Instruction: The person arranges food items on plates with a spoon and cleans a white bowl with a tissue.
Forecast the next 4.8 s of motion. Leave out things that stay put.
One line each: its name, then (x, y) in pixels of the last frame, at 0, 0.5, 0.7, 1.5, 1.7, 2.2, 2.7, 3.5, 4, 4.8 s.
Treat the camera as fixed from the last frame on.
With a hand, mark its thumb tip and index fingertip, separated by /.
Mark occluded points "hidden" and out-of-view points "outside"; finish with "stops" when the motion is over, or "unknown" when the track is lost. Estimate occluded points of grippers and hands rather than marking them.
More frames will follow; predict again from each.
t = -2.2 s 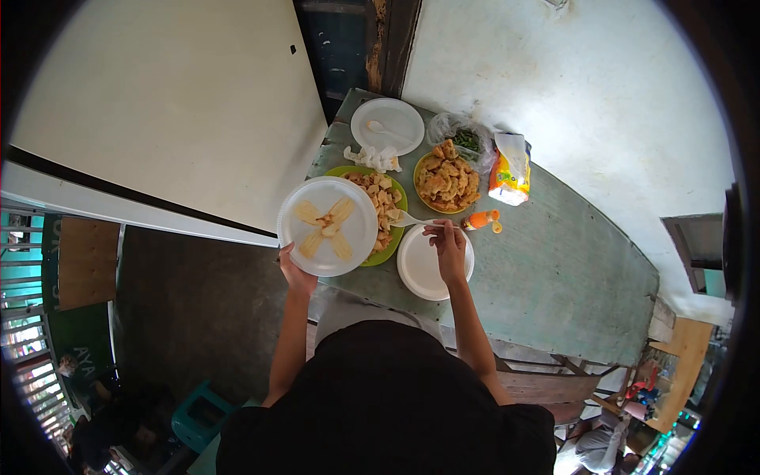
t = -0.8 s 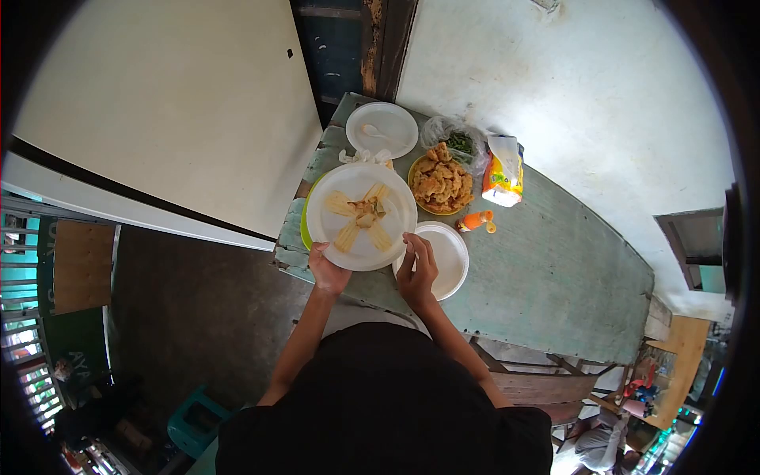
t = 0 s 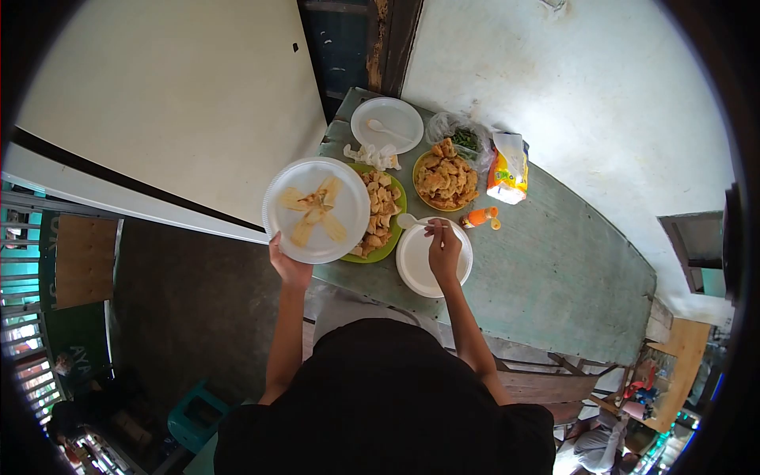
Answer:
white plate with cross-arranged food: (316, 210) (310, 215) (313, 215) (325, 214) (328, 213) (363, 214) (367, 215) (374, 216) stops
white plastic spoon: (419, 222) (412, 223) (410, 225) (414, 225) (424, 219) (415, 209) (409, 223) (411, 225) (420, 224) (431, 235)
small fried tofu piece: hidden hidden hidden (392, 218) (402, 213) (383, 202) (377, 208) (383, 213) stops
right hand: (438, 222)/(431, 222) (433, 225)/(423, 224) (432, 226)/(421, 226) (439, 225)/(427, 226) (452, 223)/(439, 222) (445, 211)/(430, 210) (425, 229)/(418, 223) (429, 238)/(426, 229) (446, 236)/(438, 229) (453, 236)/(438, 235)

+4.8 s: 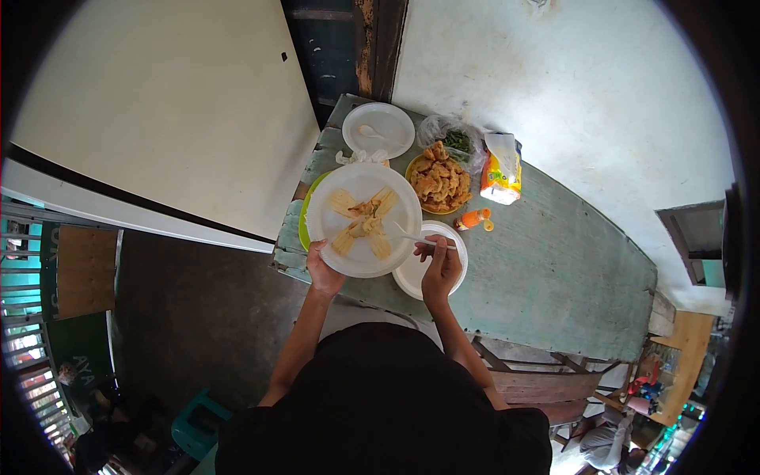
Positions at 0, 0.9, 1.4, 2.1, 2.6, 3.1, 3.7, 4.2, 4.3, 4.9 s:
white plate with cross-arranged food: (363, 220) (373, 224) (378, 227) (482, 279) (499, 282) stops
white plastic spoon: (420, 240) (419, 227) (445, 239) (508, 316) (527, 316) (542, 316) (533, 294) (544, 308) (543, 314) (524, 315)
small fried tofu piece: (372, 224) (374, 227) (375, 229) (482, 282) (501, 284) (504, 288) (500, 288) (511, 287) (513, 285) (505, 283)
right hand: (443, 240)/(428, 239) (446, 240)/(438, 233) (469, 258)/(457, 250) (530, 288)/(517, 288) (528, 290)/(522, 292) (526, 291)/(531, 291) (505, 292)/(506, 285) (522, 289)/(524, 285) (523, 288)/(524, 285) (514, 286)/(517, 283)

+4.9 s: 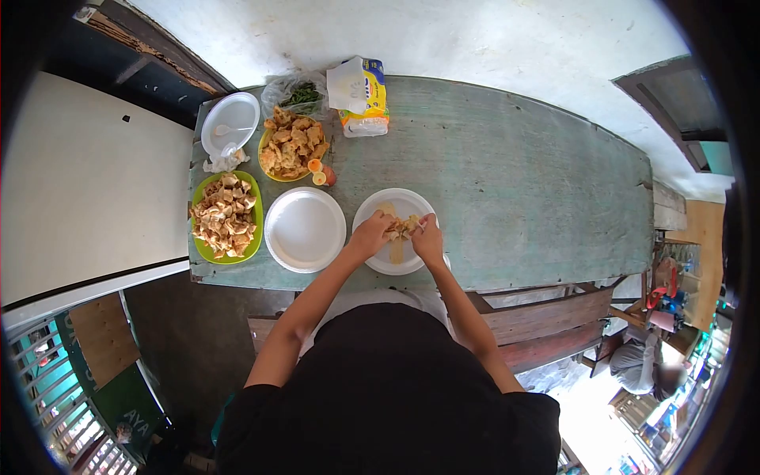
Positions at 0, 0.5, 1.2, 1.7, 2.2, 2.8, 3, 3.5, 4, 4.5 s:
white plastic spoon: (445, 258) hidden hidden (442, 253) (442, 251) (444, 248) (444, 246) stops
right hand: (419, 226)/(424, 221) (419, 222)/(421, 219) (415, 226)/(416, 224) (403, 228)/(408, 225) stops

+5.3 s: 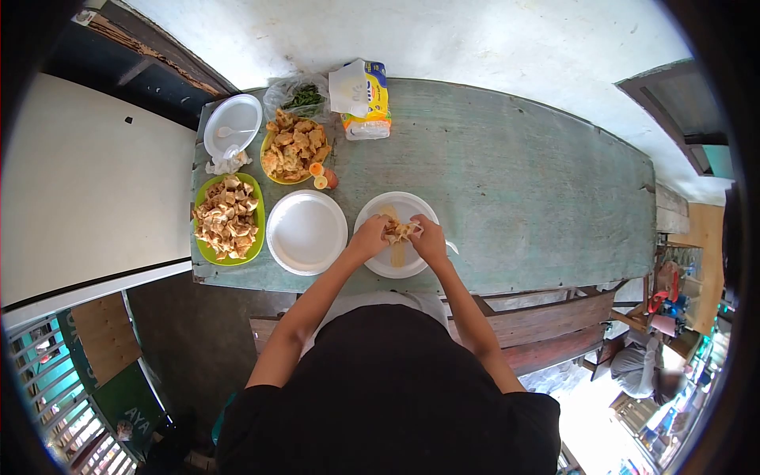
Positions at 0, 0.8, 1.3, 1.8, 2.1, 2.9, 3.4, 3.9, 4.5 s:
white plastic spoon: (450, 245) (445, 247) hidden hidden hidden (261, 258) (272, 257) (320, 272) (361, 289)
left hand: (388, 239)/(390, 225) (386, 237)/(390, 223) (367, 231)/(366, 224) (306, 251)/(316, 255) (285, 248)/(293, 249) (204, 276)/(218, 271) (206, 272)/(218, 269) (232, 264)/(246, 274) (230, 264)/(223, 267)
right hand: (411, 233)/(413, 222) (407, 234)/(410, 225) (436, 227)/(440, 221) (422, 239)/(424, 231) (409, 219)/(407, 217) (263, 251)/(266, 252) (276, 252)/(278, 253) (341, 243)/(336, 259) (350, 244)/(351, 261)

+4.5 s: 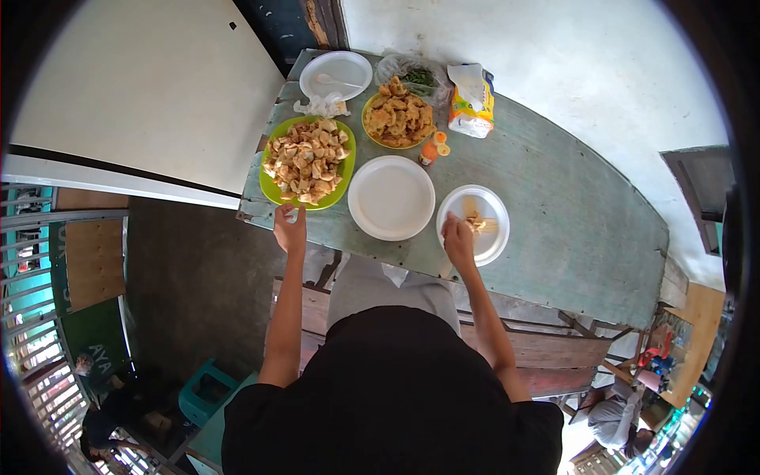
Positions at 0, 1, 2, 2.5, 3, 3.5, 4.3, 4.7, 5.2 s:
white plastic spoon: (449, 261) (371, 220) (383, 222) (379, 222) (388, 224) stops
golden fried food chunk: hidden hidden hidden (293, 200) (304, 199) (310, 215) (291, 215) (286, 218) (246, 205)
left hand: (303, 205)/(291, 206) (287, 203)/(277, 202) (263, 164)/(257, 163) (298, 196)/(296, 196) (311, 196)/(305, 197) (303, 216)/(297, 219) (286, 219)/(281, 219) (281, 221)/(277, 225) (247, 210)/(244, 210)
right hand: (452, 214)/(445, 232) (363, 211)/(368, 220) (373, 215)/(379, 224) (367, 215)/(376, 222) (376, 218)/(385, 225) stops

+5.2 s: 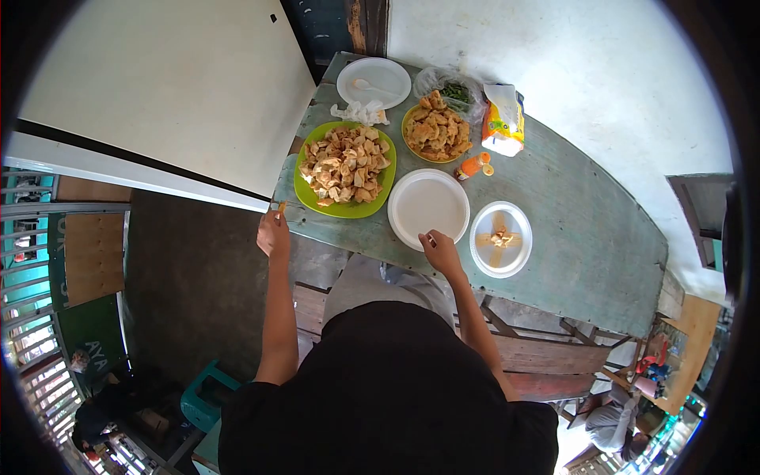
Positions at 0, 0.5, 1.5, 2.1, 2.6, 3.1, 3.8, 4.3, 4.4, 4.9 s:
white plastic spoon: (430, 240) (430, 239) (450, 226) (475, 217) (545, 143) (523, 199) (439, 225) (404, 236) (402, 232) (395, 224)
white tissue sheet: (501, 102) (501, 102) (501, 102) (501, 102) (501, 98) (491, 150) (376, 258) (366, 224) (363, 220) (352, 226)
left hand: (282, 215)/(278, 215) (288, 225)/(284, 223) (373, 105)/(377, 97) (373, 98)/(375, 92) (343, 94)/(342, 92) (369, 160)/(370, 142) (367, 267)/(378, 264) (358, 228)/(359, 228) (356, 225)/(358, 229) (346, 224)/(355, 221)
right hand: (422, 236)/(427, 240) (420, 236)/(426, 239) (442, 217)/(442, 226) (450, 189)/(446, 200) (515, 118)/(510, 114) (509, 200)/(480, 184) (377, 256)/(385, 242) (371, 214)/(375, 209) (369, 212)/(370, 207) (349, 220)/(356, 208)

